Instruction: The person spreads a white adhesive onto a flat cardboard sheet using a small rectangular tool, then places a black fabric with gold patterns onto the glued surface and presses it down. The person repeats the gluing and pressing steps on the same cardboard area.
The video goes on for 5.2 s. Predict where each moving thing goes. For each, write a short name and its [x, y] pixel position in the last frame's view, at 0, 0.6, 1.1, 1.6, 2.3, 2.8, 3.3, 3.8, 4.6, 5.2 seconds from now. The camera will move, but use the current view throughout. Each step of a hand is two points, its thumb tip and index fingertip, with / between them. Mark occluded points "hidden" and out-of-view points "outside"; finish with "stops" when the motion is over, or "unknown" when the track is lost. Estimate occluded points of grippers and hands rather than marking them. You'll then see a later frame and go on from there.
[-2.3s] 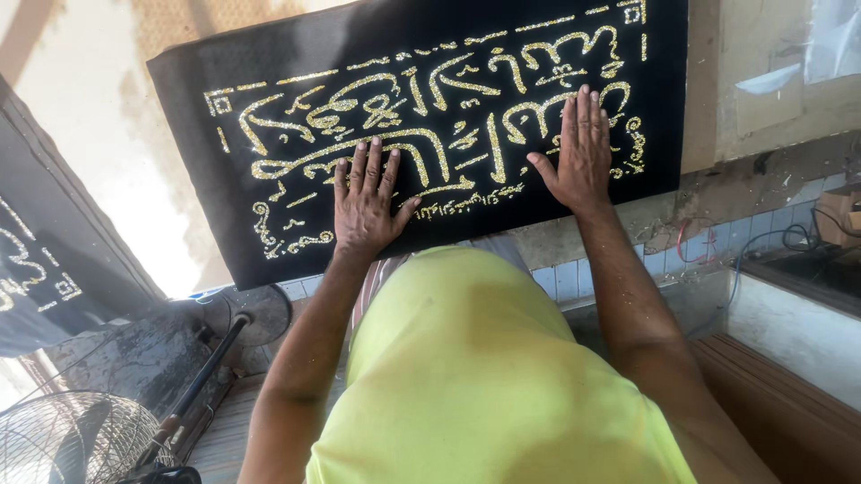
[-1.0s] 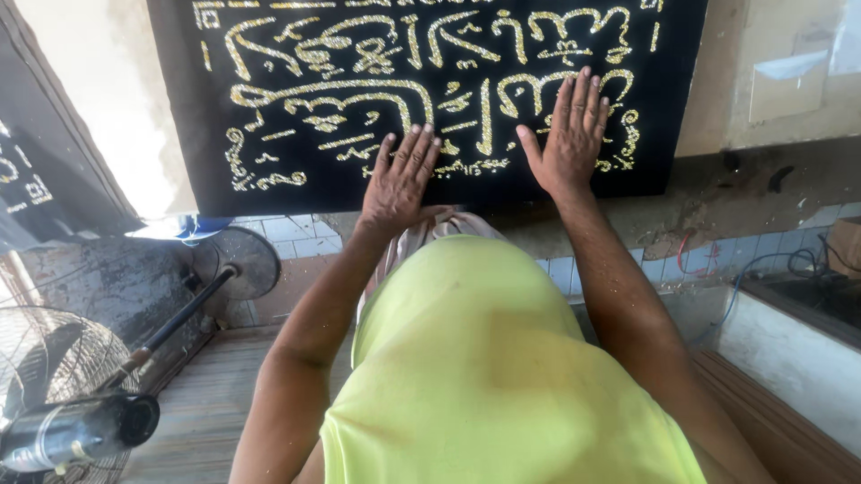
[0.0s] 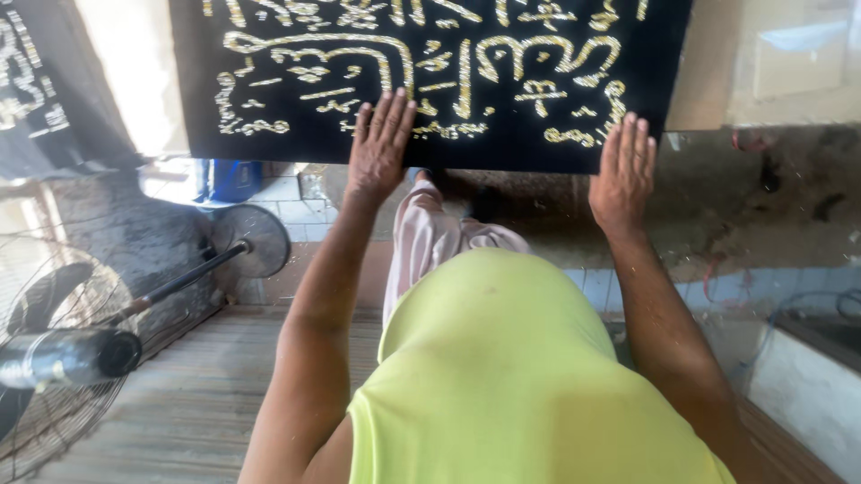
black fabric panel with gold calligraphy: [424, 54] [409, 49] [428, 21] outside outside outside outside outside hidden hidden
small rectangular glue spreader card: [799, 56] [799, 56] [799, 56] [799, 56] [799, 56] [799, 56] [799, 56] [799, 56] outside outside
left hand: [403, 146]/[410, 97] [291, 155]/[300, 168] [188, 120]/[188, 121] [2, 28]/outside outside outside outside outside outside outside
right hand: [602, 165]/[617, 125] [617, 148]/[647, 132] [645, 131]/[654, 117] outside outside outside outside outside outside outside

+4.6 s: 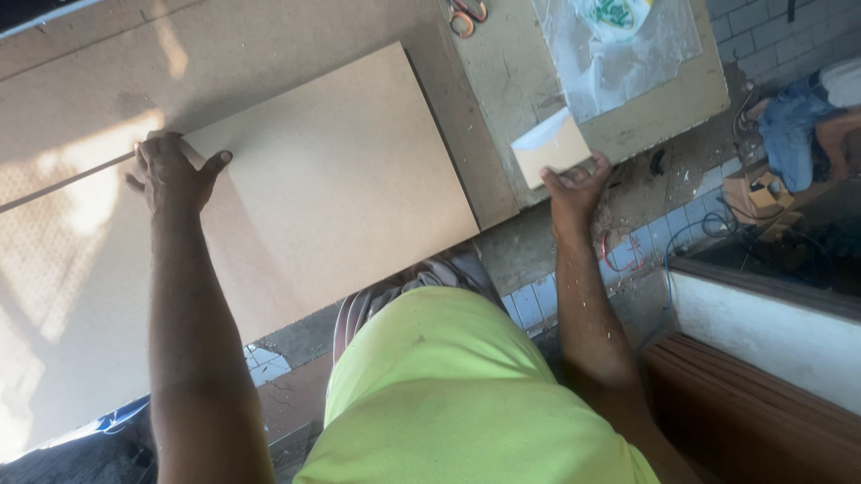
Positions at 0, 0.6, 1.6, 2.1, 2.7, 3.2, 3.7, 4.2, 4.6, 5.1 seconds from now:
large brown cardboard sheet: [249, 229] [256, 233] [280, 220] [280, 220] [280, 220] [280, 257] [281, 248] [282, 246] [323, 241] [324, 256]
small rectangular glue spreader card: [552, 148] [707, 70] [617, 50] [639, 62] [608, 125] [486, 248] [393, 330] [334, 325] [361, 286] [416, 240]
left hand: [231, 160]/[183, 142] [264, 123]/[236, 99] outside [686, 9]/outside [239, 256]/[211, 244] [207, 351]/[170, 302] [212, 346]/[171, 296] [221, 343]/[181, 293] [130, 339]/[100, 327] [74, 342]/[78, 331]
right hand: [551, 168]/[580, 151] [705, 79]/[718, 62] [652, 45]/[650, 34] [668, 60]/[664, 41] [629, 135]/[628, 114] [481, 276]/[479, 254] [408, 338]/[387, 332] [349, 352]/[339, 340] [365, 330]/[350, 314] [392, 290]/[389, 280]

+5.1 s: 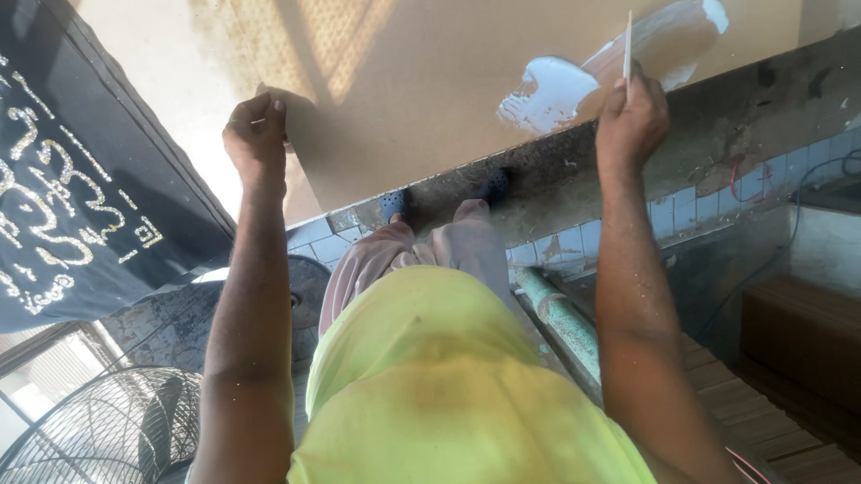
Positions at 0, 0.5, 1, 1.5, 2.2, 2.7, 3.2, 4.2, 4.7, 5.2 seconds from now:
large brown cardboard sheet: [518, 60] [503, 73] [484, 75] [483, 71] [512, 65] [507, 65] [510, 60] [484, 54] [490, 59] [515, 49]
small rectangular glue spreader card: [628, 51] [352, 179] [329, 157] [281, 239] [570, 31] [534, 91] [444, 119] [290, 194] [344, 118] [456, 163]
left hand: [276, 105]/[273, 98] [264, 106]/[260, 105] [257, 110]/[250, 109] [260, 109]/[250, 107] [277, 101]/[267, 101] [291, 93]/[282, 93] [288, 97]/[277, 95] [265, 105]/[257, 103] [269, 105]/[262, 103] [285, 92]/[270, 97]
right hand: [611, 93]/[613, 78] [390, 203]/[386, 183] [365, 186]/[357, 175] [314, 233]/[297, 220] [558, 54]/[554, 47] [537, 130]/[540, 121] [469, 156]/[478, 133] [328, 190]/[304, 185] [395, 146]/[375, 126] [467, 186]/[464, 181]

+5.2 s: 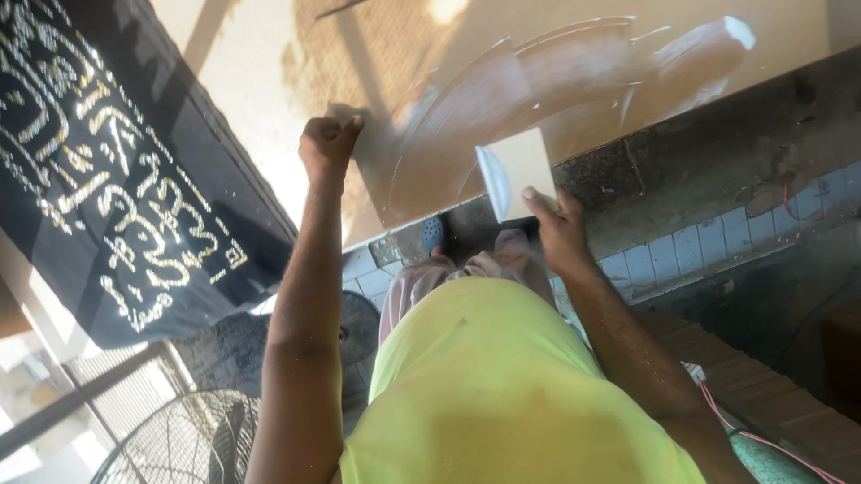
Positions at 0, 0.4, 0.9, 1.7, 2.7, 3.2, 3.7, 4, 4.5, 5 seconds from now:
large brown cardboard sheet: [565, 67] [565, 58] [421, 80] [521, 106] [526, 98] [526, 94] [587, 122] [604, 137] [529, 100] [515, 103]
small rectangular glue spreader card: [517, 175] [655, 157] [768, 126] [664, 165] [497, 209] [508, 231] [708, 284] [827, 265] [749, 89] [725, 93]
left hand: [355, 122]/[340, 127] [348, 115]/[343, 125] [278, 215]/[265, 214] [472, 193]/[469, 178] [445, 157]/[434, 110] [448, 156]/[436, 110] [533, 238]/[538, 195] [420, 177]/[366, 126] [368, 256]/[327, 225] [358, 267]/[303, 240]
right hand: [530, 195]/[525, 192] [662, 177]/[662, 164] [766, 151]/[771, 128] [671, 189]/[659, 182] [526, 224]/[523, 213] [532, 252]/[527, 253] [712, 303]/[670, 286] [831, 282]/[825, 264] [768, 106]/[762, 97] [749, 102]/[743, 90]

